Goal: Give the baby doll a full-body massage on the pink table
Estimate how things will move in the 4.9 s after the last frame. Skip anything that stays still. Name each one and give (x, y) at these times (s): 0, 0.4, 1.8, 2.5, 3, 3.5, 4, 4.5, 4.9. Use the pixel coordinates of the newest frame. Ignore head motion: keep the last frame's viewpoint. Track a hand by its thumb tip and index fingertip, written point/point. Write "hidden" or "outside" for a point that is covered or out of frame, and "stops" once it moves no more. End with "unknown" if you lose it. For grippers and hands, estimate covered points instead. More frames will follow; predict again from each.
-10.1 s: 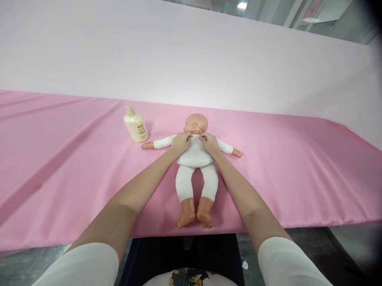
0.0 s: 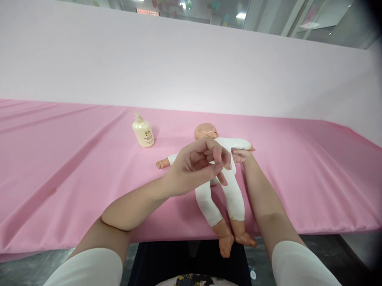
baby doll in white bodysuit: (214, 167) (200, 163) (196, 166) stops
left hand: (232, 172)/(215, 163) (249, 280)/(247, 274) (203, 128)/(193, 146) (187, 120)/(181, 108) (206, 128)/(205, 123) (189, 128)/(190, 125) (193, 131)/(191, 125) (190, 129)/(190, 123) (192, 130)/(194, 125)
right hand: (235, 149)/(221, 156) (208, 153)/(209, 161) (192, 176)/(182, 172) (196, 137)/(191, 127) (200, 129)/(201, 123) (194, 133)/(192, 127) (198, 130)/(198, 125) (195, 130)/(201, 125) (196, 130)/(194, 124)

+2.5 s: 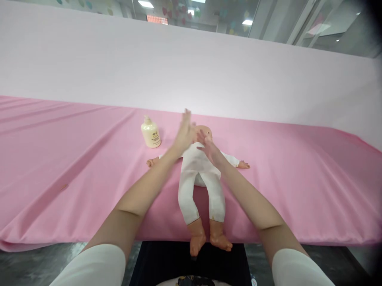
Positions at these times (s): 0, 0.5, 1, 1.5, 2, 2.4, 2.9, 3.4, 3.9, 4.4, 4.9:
left hand: (194, 123)/(189, 112) (212, 131)/(210, 126) (195, 131)/(196, 128) (199, 134)/(197, 127) stops
right hand: (202, 140)/(198, 130) (206, 132)/(207, 126) (200, 136)/(198, 130) (204, 133)/(204, 128) (201, 133)/(206, 129) (202, 133)/(200, 127) (203, 133)/(201, 127) (203, 133)/(204, 127) (203, 132)/(207, 128) (202, 132)/(206, 127) (202, 132)/(203, 126)

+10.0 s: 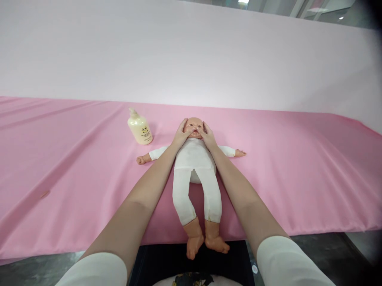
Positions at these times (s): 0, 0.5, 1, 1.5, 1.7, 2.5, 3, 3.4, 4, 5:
left hand: (194, 128)/(188, 118) (185, 122)/(187, 118) (185, 125)/(186, 119) (194, 127)/(188, 118) (192, 126)/(188, 119) unknown

